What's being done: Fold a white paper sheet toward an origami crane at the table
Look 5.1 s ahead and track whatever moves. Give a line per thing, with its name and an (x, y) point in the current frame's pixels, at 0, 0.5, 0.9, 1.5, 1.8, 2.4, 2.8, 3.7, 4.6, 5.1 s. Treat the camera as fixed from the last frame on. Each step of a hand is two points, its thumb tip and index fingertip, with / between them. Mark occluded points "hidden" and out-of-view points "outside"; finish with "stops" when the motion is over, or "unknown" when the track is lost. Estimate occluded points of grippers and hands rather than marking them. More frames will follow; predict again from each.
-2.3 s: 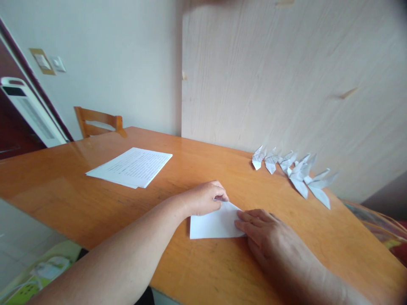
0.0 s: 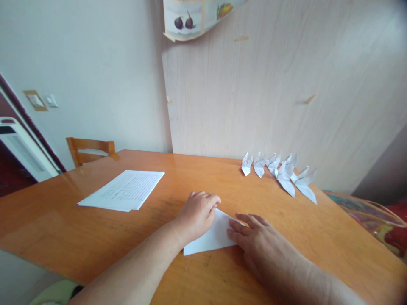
folded white paper sheet: (216, 234) (218, 240) (220, 234) (227, 233) (227, 233) (230, 233) (231, 232) (226, 233) stops
left hand: (213, 210)/(221, 207) (226, 227)/(224, 219) (230, 235)/(224, 219) (229, 238)/(222, 219) (229, 238)/(223, 219) (229, 239)/(224, 219) (229, 239)/(224, 218) (230, 238)/(226, 207) (231, 240)/(218, 211) (231, 238)/(224, 209)
right hand: (244, 246)/(228, 239) (247, 244)/(226, 236) (247, 245)/(227, 239) (242, 219)/(245, 225) (244, 227)/(251, 231) (252, 228)/(262, 230) (258, 230)/(266, 232) (238, 227)/(227, 219) (235, 226)/(222, 212) (235, 227)/(223, 214)

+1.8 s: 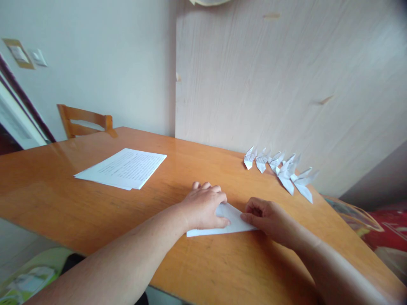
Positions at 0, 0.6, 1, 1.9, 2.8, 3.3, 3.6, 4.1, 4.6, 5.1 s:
left hand: (230, 225)/(225, 207) (229, 226)/(225, 207) (230, 226)/(225, 207) (231, 225)/(228, 196) (232, 227)/(220, 199) (232, 226)/(226, 198) (232, 226)/(226, 202) stops
right hand: (244, 216)/(250, 220) (251, 218)/(261, 221) (256, 221)/(264, 223) (238, 216)/(228, 207) (236, 215)/(223, 200) (236, 215)/(224, 202) (239, 216)/(227, 205) (255, 222)/(241, 219) (273, 235)/(255, 228) (282, 243)/(265, 236)

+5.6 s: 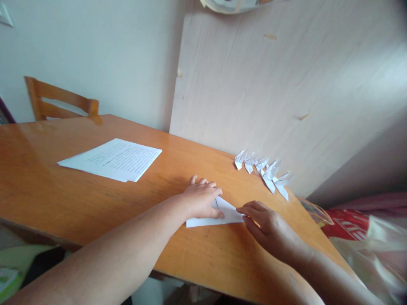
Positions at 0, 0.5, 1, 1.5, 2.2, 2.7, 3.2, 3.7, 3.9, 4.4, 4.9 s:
folded white paper sheet: (224, 213) (220, 212) (219, 214) (215, 226) (212, 216) (211, 193) (221, 196) (245, 173) (236, 180) (224, 207) (225, 210)
left hand: (225, 220)/(221, 199) (226, 220)/(220, 192) (226, 216)/(221, 193) (222, 199)/(218, 202) (221, 190)/(216, 193) (213, 172)/(207, 175) (216, 169)/(211, 175) (225, 168)/(224, 171) (221, 170)/(218, 175) (217, 192)/(214, 193) (209, 200)/(213, 198)
right hand: (248, 218)/(236, 215) (230, 208)/(234, 207) (230, 209)/(233, 209) (233, 208)/(231, 212) (243, 204)/(241, 209) (257, 188)/(253, 191) (241, 196)/(231, 181) (245, 187)/(237, 195) (240, 191)/(232, 199) (241, 190)/(237, 194) (238, 192)/(233, 195)

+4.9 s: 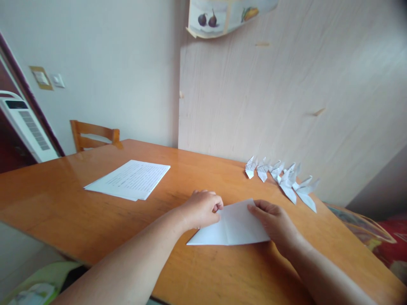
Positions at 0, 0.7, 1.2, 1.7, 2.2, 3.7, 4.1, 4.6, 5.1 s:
folded white paper sheet: (235, 226) (232, 229) (222, 230) (221, 231) (219, 232) (220, 231) (220, 231) (221, 232) (224, 232)
left hand: (216, 216)/(221, 213) (220, 218)/(222, 213) (221, 217)/(220, 212) (221, 219)/(223, 211) (221, 218)/(223, 212) (220, 217)/(222, 210) (221, 217)/(224, 212) (224, 217)/(224, 214) (228, 223)/(222, 221)
right hand: (248, 206)/(244, 209) (247, 210)/(241, 208) (243, 232)/(230, 228) (245, 241)/(229, 236) (245, 242)/(230, 237) (245, 253)/(229, 236) stops

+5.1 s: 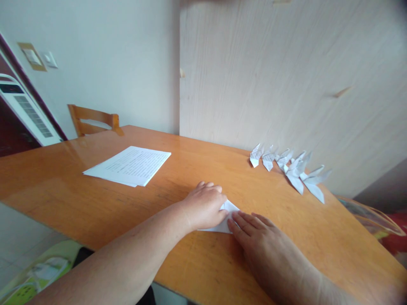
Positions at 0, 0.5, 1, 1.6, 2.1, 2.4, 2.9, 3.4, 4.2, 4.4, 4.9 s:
folded white paper sheet: (225, 219) (225, 220) (232, 221) (233, 221) (234, 221) (233, 222) (229, 223) stops
left hand: (228, 212)/(222, 209) (231, 215)/(222, 209) (230, 216)/(223, 209) (231, 216)/(222, 210) (230, 216)/(223, 208) (230, 216)/(222, 208) (231, 216)/(223, 206) (231, 216)/(222, 203) stops
right hand: (245, 242)/(227, 222) (244, 246)/(228, 221) (257, 210)/(246, 208) (250, 218)/(265, 222) (266, 231)/(276, 228) (263, 218)/(271, 222) (240, 217)/(233, 215) (238, 216)/(229, 205) (236, 214)/(225, 201) stops

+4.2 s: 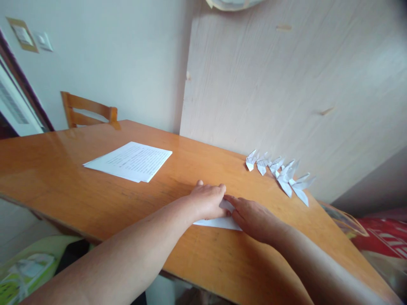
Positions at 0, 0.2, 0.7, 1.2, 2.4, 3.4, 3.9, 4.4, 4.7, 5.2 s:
folded white paper sheet: (225, 219) (225, 220) (225, 219) (227, 220) (228, 217) (229, 218) (222, 218) (222, 219) (223, 225) (230, 209)
left hand: (231, 215)/(222, 199) (232, 214)/(223, 199) (234, 214)/(224, 201) (232, 215)/(224, 202) (232, 214)/(223, 202) (230, 214)/(223, 201) (228, 203)/(224, 195) (225, 211)/(220, 199) (222, 209)/(221, 200) (230, 189)/(230, 180)
right hand: (235, 212)/(224, 200) (234, 211)/(223, 199) (234, 211)/(224, 201) (240, 213)/(229, 206) (262, 231)/(248, 224) (279, 245)/(271, 248) (249, 244)/(241, 230) unknown

